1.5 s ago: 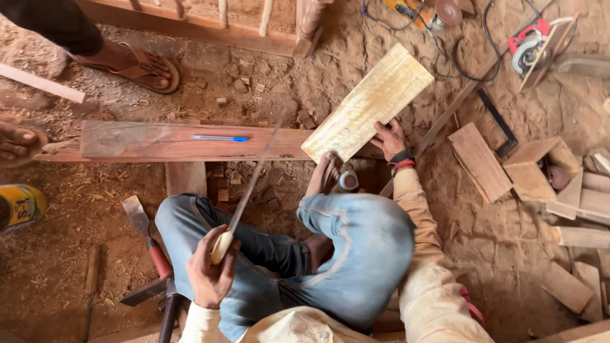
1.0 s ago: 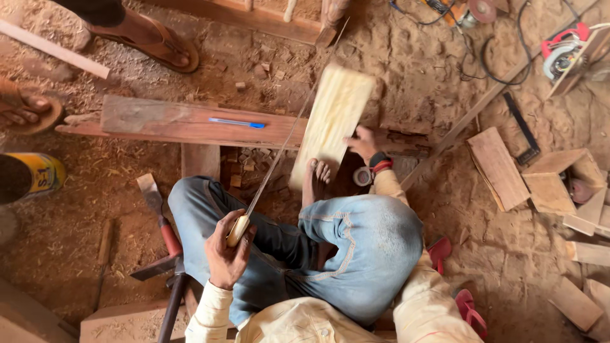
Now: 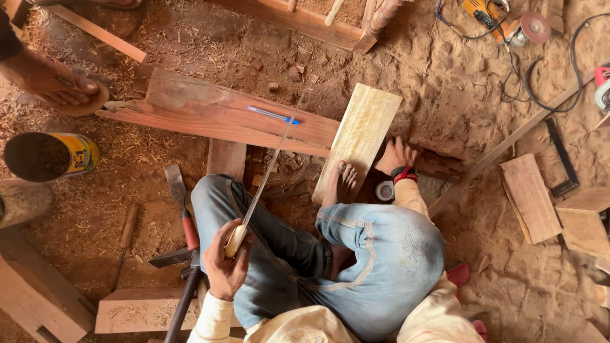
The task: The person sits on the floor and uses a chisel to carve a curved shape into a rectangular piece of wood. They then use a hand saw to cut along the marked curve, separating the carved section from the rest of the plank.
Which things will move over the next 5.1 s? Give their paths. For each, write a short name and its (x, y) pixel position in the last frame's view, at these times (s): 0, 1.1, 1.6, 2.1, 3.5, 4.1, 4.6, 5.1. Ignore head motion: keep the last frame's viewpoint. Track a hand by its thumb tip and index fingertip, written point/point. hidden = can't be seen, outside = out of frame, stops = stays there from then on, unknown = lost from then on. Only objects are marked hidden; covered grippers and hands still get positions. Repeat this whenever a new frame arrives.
hand saw: (263, 183) (155, 267) (141, 191) (141, 191) (140, 212) (146, 242) (146, 242) (193, 243)
pale yellow wooden board: (358, 141) (358, 141) (358, 141) (358, 141) (356, 143) (376, 127) (375, 128) (384, 120)
long reddish wooden plank: (276, 127) (274, 129) (282, 127) (284, 133) (303, 98) stops
left hand: (246, 238)/(237, 220) (171, 337)/(148, 319) (248, 147)/(258, 71) (237, 146)/(257, 90) (178, 230)/(148, 210) unknown
right hand: (372, 161)/(386, 135) (370, 164)/(376, 139) (368, 164)/(374, 139) (375, 172)/(380, 150) (378, 108)/(399, 97) (407, 99)/(432, 76) (379, 124)/(391, 120) (390, 118)/(403, 114)

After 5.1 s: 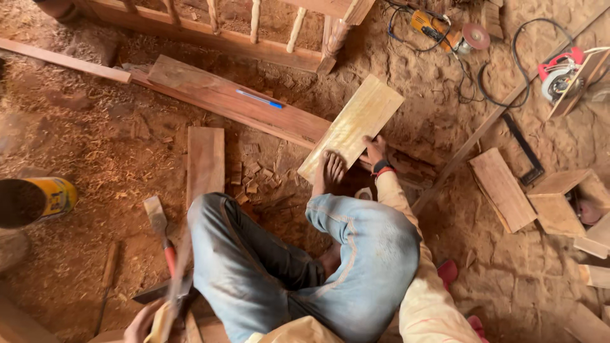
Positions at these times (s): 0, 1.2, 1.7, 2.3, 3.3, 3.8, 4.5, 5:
hand saw: (177, 276) (353, 140) (358, 139) (342, 136) (355, 127) (365, 118) (358, 131) (357, 142)
pale yellow wooden board: (353, 131) (346, 139) (348, 139) (344, 141) (349, 136) (345, 136) (343, 138) (341, 142)
left hand: (171, 308)/(154, 283) (334, 203)/(332, 178) (344, 188)/(344, 164) (329, 191)/(324, 168) (333, 178)/(333, 153) (347, 171)/(347, 142) (329, 189)/(337, 160) (339, 202)/(346, 170)
right hand: (360, 129)/(372, 124) (380, 94)/(386, 99) (380, 92)/(382, 100) (385, 99)/(383, 103) (378, 93)/(377, 100) (375, 98)/(375, 100) stops

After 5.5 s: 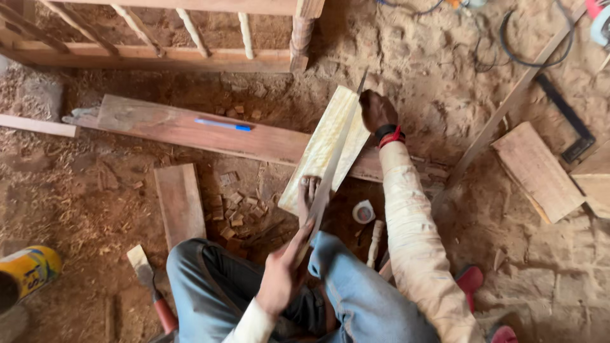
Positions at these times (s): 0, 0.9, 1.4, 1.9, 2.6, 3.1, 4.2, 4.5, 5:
hand saw: (332, 167) (353, 122) (330, 181) (323, 191) (324, 188) (333, 159) (372, 77) (326, 183) (322, 190)
left hand: (308, 257)/(311, 218) (339, 180)/(343, 143) (304, 265)/(310, 228) (295, 281)/(301, 243) (292, 280)/(296, 250) (306, 236)/(311, 204) (362, 118)/(364, 84) (302, 267)/(304, 235) (303, 267)/(304, 227)

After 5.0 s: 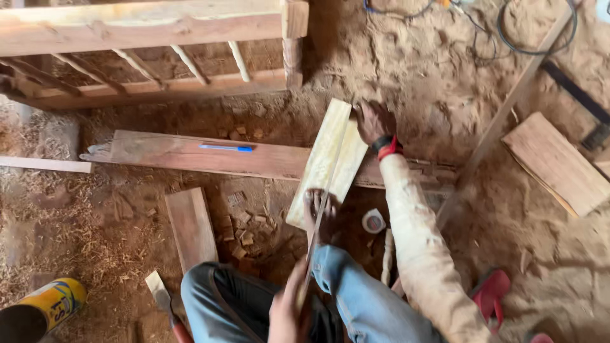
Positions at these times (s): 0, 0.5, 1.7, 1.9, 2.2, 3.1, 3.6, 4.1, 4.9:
hand saw: (324, 200) (349, 122) (337, 168) (361, 91) (328, 208) (355, 118) (329, 180) (362, 92) (333, 179)
left hand: (312, 279)/(308, 239) (329, 175)/(333, 162) (325, 236)/(323, 203) (352, 146)/(354, 110) (309, 299)/(308, 264) (341, 173)/(343, 136) (314, 277)/(308, 242) (342, 161)/(347, 123) (320, 262)/(321, 222)

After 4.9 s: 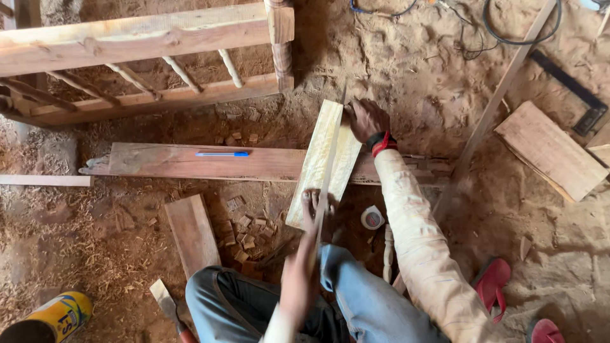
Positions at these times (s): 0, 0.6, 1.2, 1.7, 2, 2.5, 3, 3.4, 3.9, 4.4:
hand saw: (326, 176) (331, 151) (337, 126) (348, 95) (321, 204) (336, 136) (348, 97) (322, 208) (325, 188) (346, 102)
left hand: (319, 257)/(317, 219) (323, 207)/(325, 194) (335, 180)/(331, 147) (341, 145)/(340, 115) (305, 286)/(302, 252) (332, 200)/(328, 167) (338, 147)/(340, 120) (305, 296)/(305, 261) (318, 260)/(314, 221) (338, 164)/(340, 124)

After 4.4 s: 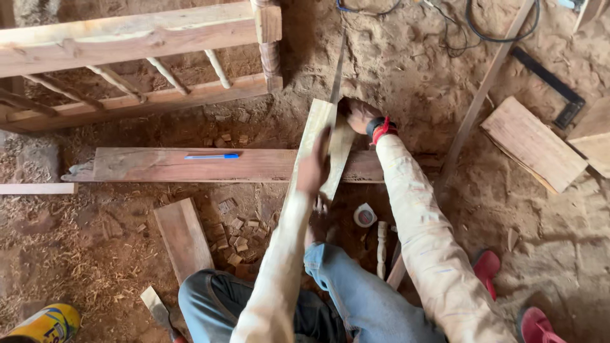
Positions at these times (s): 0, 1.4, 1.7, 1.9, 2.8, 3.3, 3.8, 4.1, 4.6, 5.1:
hand saw: (335, 100) (325, 138) (311, 206) (312, 210) (322, 160) (313, 209) (315, 196) (314, 209) (332, 111) (329, 122)
left hand: (328, 162)/(329, 122) (322, 203)/(316, 167) (294, 310)/(293, 271) (305, 309)/(298, 275) (322, 224)/(316, 187) (302, 294)/(299, 261) (311, 258)/(307, 230) (307, 303)/(298, 276) (329, 156)/(325, 127) (325, 166)/(321, 135)
right hand: (336, 110)/(332, 104) (337, 103)/(338, 99) (333, 101)/(341, 93) (345, 113)/(330, 95) (338, 106)/(338, 96) (339, 108)/(337, 93) (335, 100)/(339, 92) (337, 101)/(342, 96) (343, 105)/(341, 91) (340, 105)/(342, 91)

